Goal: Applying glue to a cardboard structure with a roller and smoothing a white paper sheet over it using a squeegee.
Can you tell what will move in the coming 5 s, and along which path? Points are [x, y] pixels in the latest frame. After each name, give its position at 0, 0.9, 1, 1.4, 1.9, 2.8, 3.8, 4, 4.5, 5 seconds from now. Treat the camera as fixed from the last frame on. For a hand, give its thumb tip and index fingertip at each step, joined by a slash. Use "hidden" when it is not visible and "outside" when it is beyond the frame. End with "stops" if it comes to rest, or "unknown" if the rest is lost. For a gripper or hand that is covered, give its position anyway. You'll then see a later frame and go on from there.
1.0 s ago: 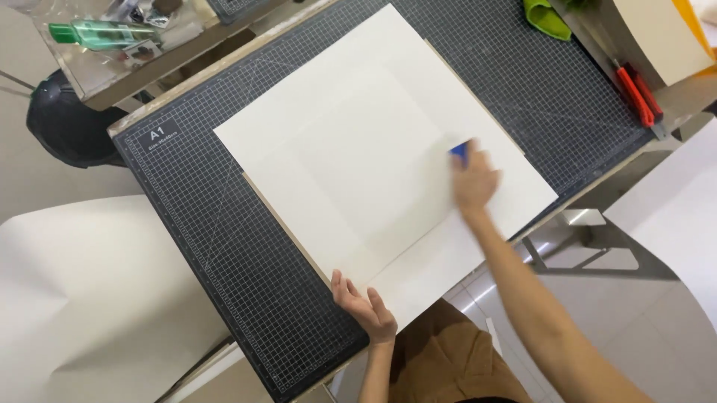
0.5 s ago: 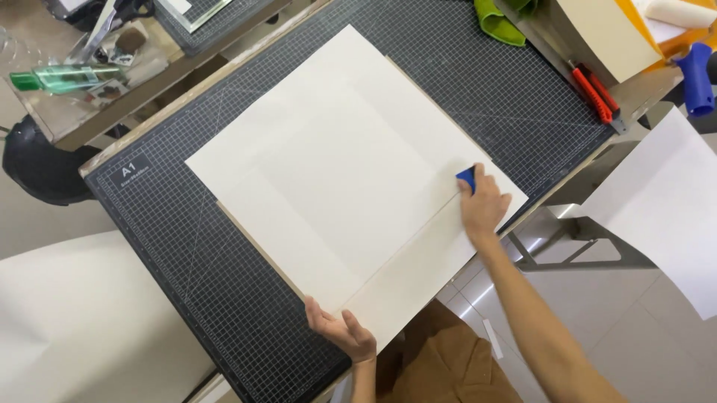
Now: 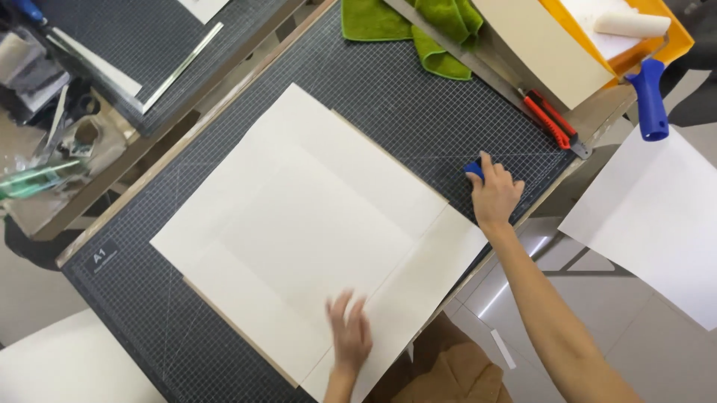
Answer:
blue squeegee: [476, 171] [406, 240] [396, 232] [334, 186] [334, 158] [379, 207] [325, 200] [332, 129] [312, 145] [348, 149]
left hand: [362, 310]/[363, 295] [415, 196]/[419, 183] [415, 196]/[421, 183] [420, 199]/[425, 182] [397, 183]/[402, 147] [333, 204]/[309, 189] [317, 214]/[297, 199] [319, 212]/[302, 197] [329, 208]/[308, 192] [331, 208]/[310, 191]
right hand: [467, 174]/[481, 157] [399, 247]/[396, 233] [389, 238]/[385, 224] [332, 196]/[328, 183] [344, 161]/[333, 160] [380, 205]/[372, 202] [333, 192]/[324, 183] [337, 141]/[326, 128] [325, 151]/[307, 145] [359, 157]/[346, 152]

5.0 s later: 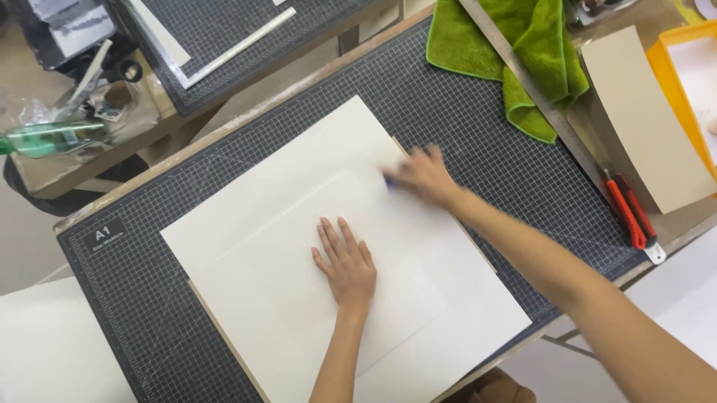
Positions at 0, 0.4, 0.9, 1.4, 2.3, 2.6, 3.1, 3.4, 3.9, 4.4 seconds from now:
blue squeegee: [392, 179] [463, 281] [422, 262] [242, 253] [340, 180] [392, 233] [389, 308] [468, 274] [569, 268] [579, 283]
left hand: [362, 246]/[343, 221] [363, 246]/[344, 221] [359, 247]/[341, 223] [269, 289]/[238, 272] [238, 316]/[214, 291] [232, 325]/[208, 295] [241, 317]/[234, 287] [246, 314]/[238, 286] [212, 356]/[194, 354] [262, 367]/[244, 361]
right hand: [402, 191]/[389, 182] [464, 276]/[446, 271] [424, 249]/[409, 242] [248, 249]/[245, 232] [341, 194]/[341, 181] [386, 244]/[385, 234] [405, 317]/[397, 301] [455, 286]/[471, 271] [566, 271]/[588, 253] [519, 275]/[522, 258]

